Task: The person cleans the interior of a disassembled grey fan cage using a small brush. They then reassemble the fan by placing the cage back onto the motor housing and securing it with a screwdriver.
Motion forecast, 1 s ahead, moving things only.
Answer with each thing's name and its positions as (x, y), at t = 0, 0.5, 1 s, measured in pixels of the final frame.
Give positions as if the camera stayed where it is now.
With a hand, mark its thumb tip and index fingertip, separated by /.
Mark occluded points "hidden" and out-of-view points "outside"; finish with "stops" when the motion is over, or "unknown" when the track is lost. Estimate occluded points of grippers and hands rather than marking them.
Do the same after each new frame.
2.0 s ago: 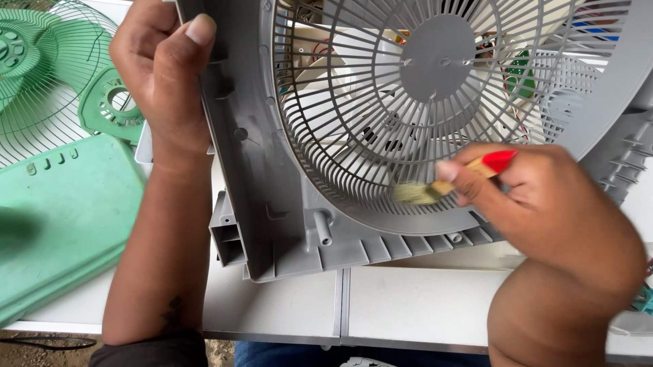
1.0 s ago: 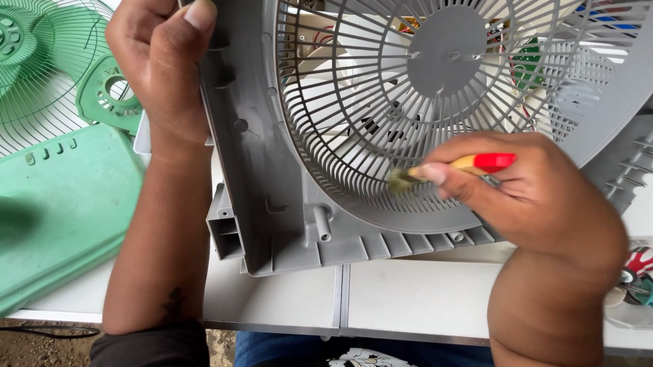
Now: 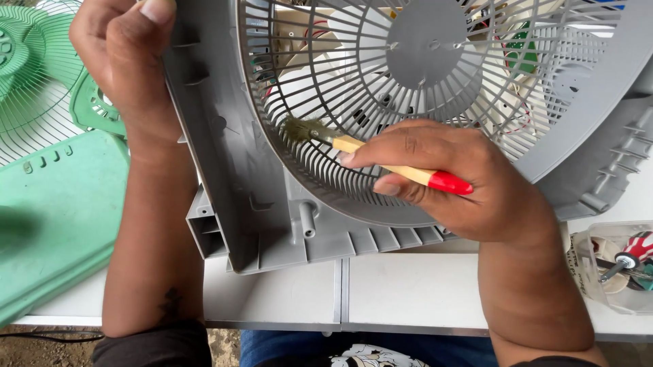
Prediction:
small wooden brush with red tip: (377, 157) (444, 166) (433, 166)
left hand: (161, 1)/(130, 47) outside/(129, 37) outside/(126, 34)
right hand: (380, 189)/(357, 159) (429, 179)/(415, 173) (424, 162)/(443, 191)

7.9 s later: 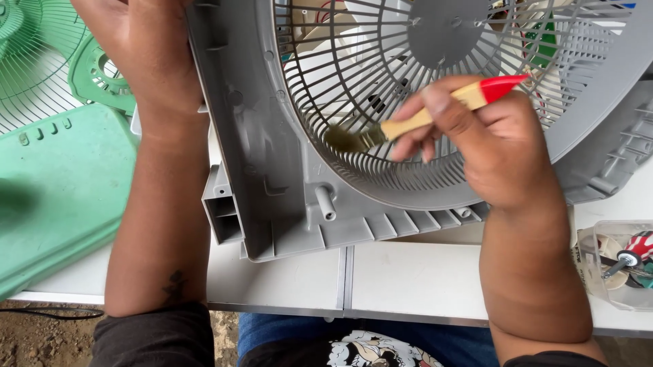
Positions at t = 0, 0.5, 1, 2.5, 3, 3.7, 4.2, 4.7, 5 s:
grey plastic fan cage: hidden hidden hidden (444, 30) (448, 21) (450, 46) stops
small wooden brush with red tip: (426, 114) (442, 145) (582, 80) outside outside outside outside outside (438, 48)
right hand: (435, 99)/(402, 119) (436, 139)/(440, 183) (578, 51)/(580, 66) outside outside outside (463, 23)/outside outside (468, 85)/(421, 56)

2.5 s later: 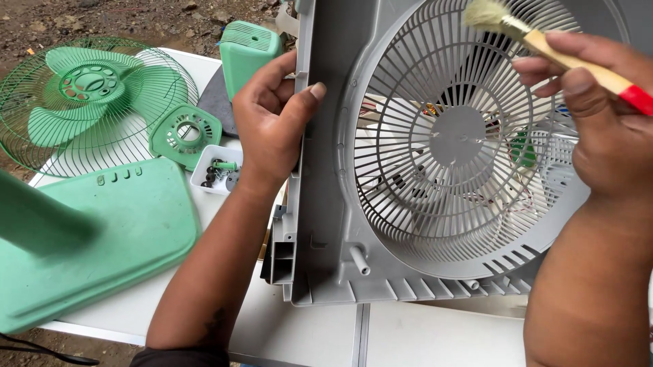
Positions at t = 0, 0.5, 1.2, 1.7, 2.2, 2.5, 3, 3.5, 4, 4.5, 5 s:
small wooden brush with red tip: (566, 58) (539, 79) (560, 94) (472, 114) (546, 69) (452, 145) (535, 141) (484, 152) (474, 119) (531, 106) (510, 133)
left hand: (317, 87)/(310, 53) (315, 83)/(310, 50) (324, 90)/(323, 59) (331, 89)/(335, 61) (341, 95)/(340, 62) (336, 96)/(337, 65) (339, 96)/(337, 64) (336, 95)/(336, 68) (339, 94)/(339, 70) (340, 96)/(339, 65) (341, 96)/(343, 66)
right hand: (577, 72)/(556, 37) (548, 87)/(513, 71) (562, 100)/(540, 80) (469, 132)/(456, 104) (529, 71)/(526, 68) (473, 170)/(440, 148) (528, 118)/(549, 145) (489, 135)/(478, 150) (479, 129)/(455, 114) (516, 90)/(540, 111) (501, 118)/(508, 127)

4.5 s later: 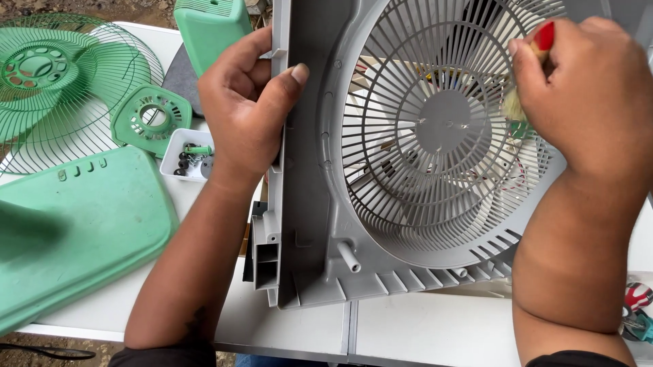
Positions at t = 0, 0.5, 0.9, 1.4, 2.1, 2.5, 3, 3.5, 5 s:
grey plastic fan cage: (445, 122) (445, 124) (445, 123) (443, 123) (444, 125) (449, 120) (447, 136) (454, 144) (424, 85)
small wooden brush with red tip: (531, 66) (505, 101) (495, 105) (497, 115) (420, 128) (545, 81) (426, 205) (528, 31) (569, 129)
left hand: (298, 71)/(297, 32) (300, 71)/(300, 32) (299, 70)/(301, 34) (297, 69)/(299, 34) (299, 71)/(303, 35) (305, 76)/(303, 34) (309, 83)/(312, 50) (316, 87)/(319, 64) (214, 64)/(203, 8)
right hand: (513, 49)/(540, 73) (495, 84)/(504, 93) (481, 93)/(515, 112) (485, 96)/(493, 101) (427, 155)/(410, 130) (533, 74)/(547, 89) (438, 196)/(416, 205) (516, 48)/(510, 35) (571, 150)/(568, 115)

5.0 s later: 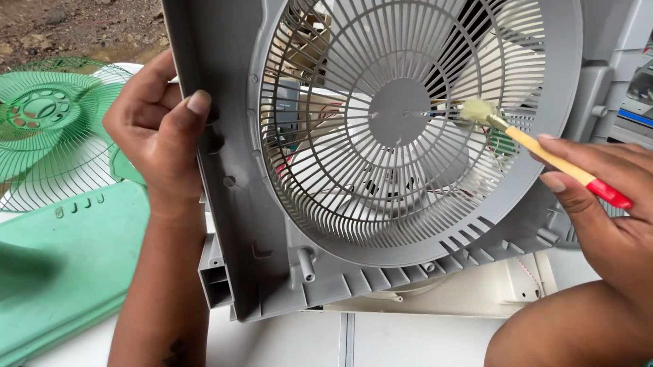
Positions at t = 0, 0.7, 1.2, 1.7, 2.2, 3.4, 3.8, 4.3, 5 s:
grey plastic fan cage: (399, 112) (399, 115) (401, 118) (397, 118) (389, 117) (391, 115) (397, 130) stops
small wooden brush with red tip: (543, 153) (475, 200) (498, 153) (450, 197) (413, 223) (422, 107) (416, 125) (447, 126) (434, 233)
left hand: (199, 96)/(194, 47) (208, 99)/(203, 51) (210, 100)/(204, 53) (218, 97)/(210, 48) (222, 98)/(210, 47) (224, 98)/(209, 45) (236, 92)/(231, 51) stops
right hand: (546, 173)/(542, 139) (490, 212)/(474, 181) (508, 181)/(501, 152) (467, 213)/(456, 186) (434, 223)/(429, 188) (414, 166)/(424, 131) (424, 169)/(426, 137) (468, 162)/(463, 136) (458, 234)/(426, 210)

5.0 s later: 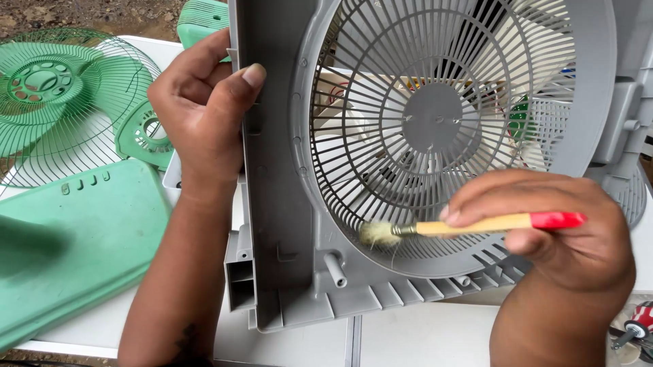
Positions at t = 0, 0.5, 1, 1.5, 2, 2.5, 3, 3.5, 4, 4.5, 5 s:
grey plastic fan cage: (432, 116) (438, 119) (437, 122) (436, 124) (439, 124) (428, 127) (436, 126) (433, 127) (439, 123) (452, 122) (452, 121)
small wooden brush with red tip: (471, 225) (479, 171) (430, 228) (449, 190) (409, 199) (399, 185) (398, 189) (424, 225) (447, 214) (467, 218) (478, 212)
left hand: (253, 74)/(245, 30) (255, 76)/(253, 29) (257, 76)/(258, 31) (258, 77)/(261, 34) (261, 77)/(266, 51) (257, 94)/(271, 72) (265, 48)/(282, 33) (271, 56)/(276, 45) (276, 61)/(264, 63) (278, 68)/(263, 74) (273, 68)/(234, 94)
right hand: (502, 227)/(461, 200) (475, 206)/(468, 175) (448, 246)/(423, 218) (470, 215)/(438, 191) (446, 217)/(411, 194) (422, 217)/(398, 179) (425, 223)/(395, 186) (441, 210)/(411, 218) (452, 201)/(434, 210) (473, 213)/(457, 228) (506, 224)/(452, 210)

